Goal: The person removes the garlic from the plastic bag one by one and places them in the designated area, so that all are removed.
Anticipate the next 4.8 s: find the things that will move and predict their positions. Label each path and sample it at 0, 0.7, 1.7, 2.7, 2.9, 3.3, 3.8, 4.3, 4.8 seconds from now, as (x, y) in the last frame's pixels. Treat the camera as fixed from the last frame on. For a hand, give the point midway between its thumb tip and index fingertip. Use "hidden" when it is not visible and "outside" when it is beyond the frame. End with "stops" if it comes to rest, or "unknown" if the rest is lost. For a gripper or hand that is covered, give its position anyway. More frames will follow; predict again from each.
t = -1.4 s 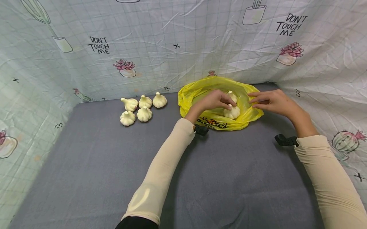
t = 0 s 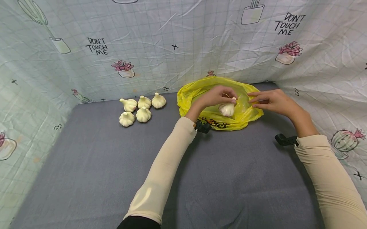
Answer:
white garlic bulb: (227, 109) (205, 106) (182, 116) (170, 115) (168, 115) (164, 114) (161, 113) (159, 115) (157, 113)
left hand: (236, 101) (214, 98) (189, 108) (177, 108) (175, 107) (171, 106) (168, 106) (164, 107) (161, 107)

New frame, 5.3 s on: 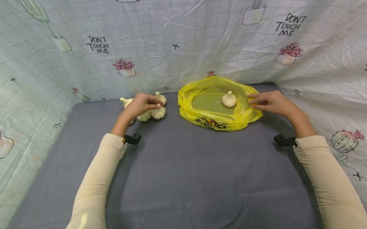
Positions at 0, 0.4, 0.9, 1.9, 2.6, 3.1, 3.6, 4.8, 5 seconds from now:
left hand: (160, 106) (160, 106) (160, 105) (174, 100) (217, 97) (231, 90) (232, 93) (235, 93) (236, 94)

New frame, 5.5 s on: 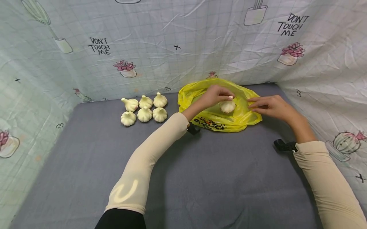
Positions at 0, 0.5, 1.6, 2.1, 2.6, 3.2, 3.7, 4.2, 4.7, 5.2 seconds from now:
white garlic bulb: (228, 106) (220, 108) (194, 113) (185, 116) (180, 120) (166, 125) (148, 132) (134, 134) (127, 133) (124, 133)
left hand: (233, 97) (226, 98) (197, 104) (187, 108) (182, 112) (167, 118) (149, 124) (135, 126) (126, 126) (123, 126)

